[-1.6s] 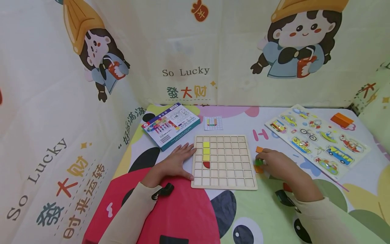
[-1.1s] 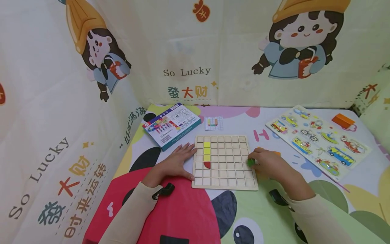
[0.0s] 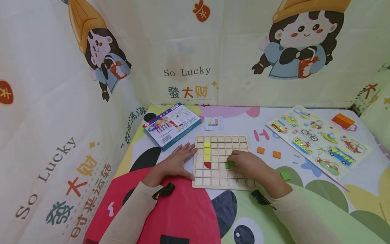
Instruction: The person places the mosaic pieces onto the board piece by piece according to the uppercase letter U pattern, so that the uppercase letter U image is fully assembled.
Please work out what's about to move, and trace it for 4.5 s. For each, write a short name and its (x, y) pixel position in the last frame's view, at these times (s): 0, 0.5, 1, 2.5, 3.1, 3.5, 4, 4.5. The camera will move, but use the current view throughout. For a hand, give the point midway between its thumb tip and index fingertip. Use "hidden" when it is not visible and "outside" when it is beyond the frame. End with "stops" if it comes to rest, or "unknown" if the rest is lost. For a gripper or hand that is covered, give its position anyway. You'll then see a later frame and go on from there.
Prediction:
green square tile: (230, 165) (221, 164) (217, 164) stops
right hand: (230, 168) (221, 168) (217, 167) (214, 167) (217, 166) (223, 166) (237, 166) (254, 167)

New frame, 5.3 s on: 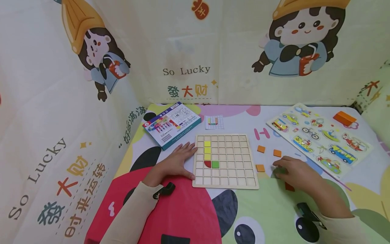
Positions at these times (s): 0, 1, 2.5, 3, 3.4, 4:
green square tile: (282, 172) (283, 172) (243, 166) (234, 164) (229, 164) (225, 163)
right hand: (275, 174) (282, 177) (243, 172) (233, 169) (229, 168) (223, 168)

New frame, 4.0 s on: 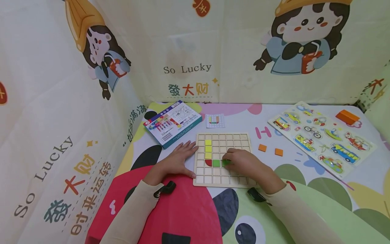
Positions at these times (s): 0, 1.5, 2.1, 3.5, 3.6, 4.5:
red quarter-circle tile: (292, 186) (292, 186) hidden (284, 183) (283, 183) (277, 179)
right hand: (224, 166) (224, 166) (246, 168) (286, 188) (284, 188) (275, 184)

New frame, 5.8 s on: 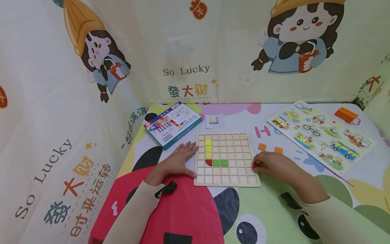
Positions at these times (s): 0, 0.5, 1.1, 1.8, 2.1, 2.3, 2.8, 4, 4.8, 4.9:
red quarter-circle tile: (256, 165) (243, 163) (240, 164) (237, 164) (234, 163) stops
right hand: (255, 171) (243, 169) (239, 169) (238, 168) (235, 166) (233, 165) (231, 164) (248, 162) (263, 168) (262, 168)

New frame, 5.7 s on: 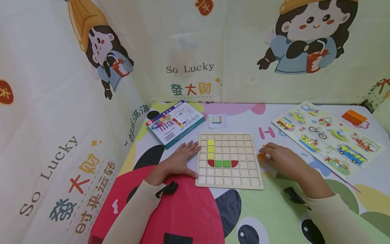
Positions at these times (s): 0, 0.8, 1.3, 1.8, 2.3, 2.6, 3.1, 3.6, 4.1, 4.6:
orange square tile: (261, 157) (241, 156) (236, 156) stops
right hand: (262, 160) (241, 160) (236, 159) (234, 158) (233, 159) (233, 159) (239, 157) (259, 152) (266, 153) (267, 151)

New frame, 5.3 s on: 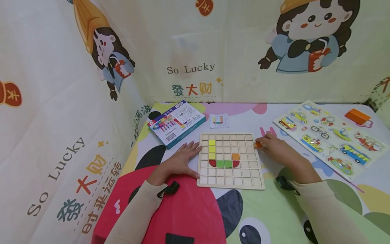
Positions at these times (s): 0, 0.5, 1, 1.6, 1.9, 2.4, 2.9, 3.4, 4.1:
orange square tile: (258, 144) (247, 145) (239, 147) (235, 149) stops
right hand: (258, 149) (247, 148) (239, 150) (235, 151) (234, 151) (235, 151) (235, 151) (247, 150) (271, 151)

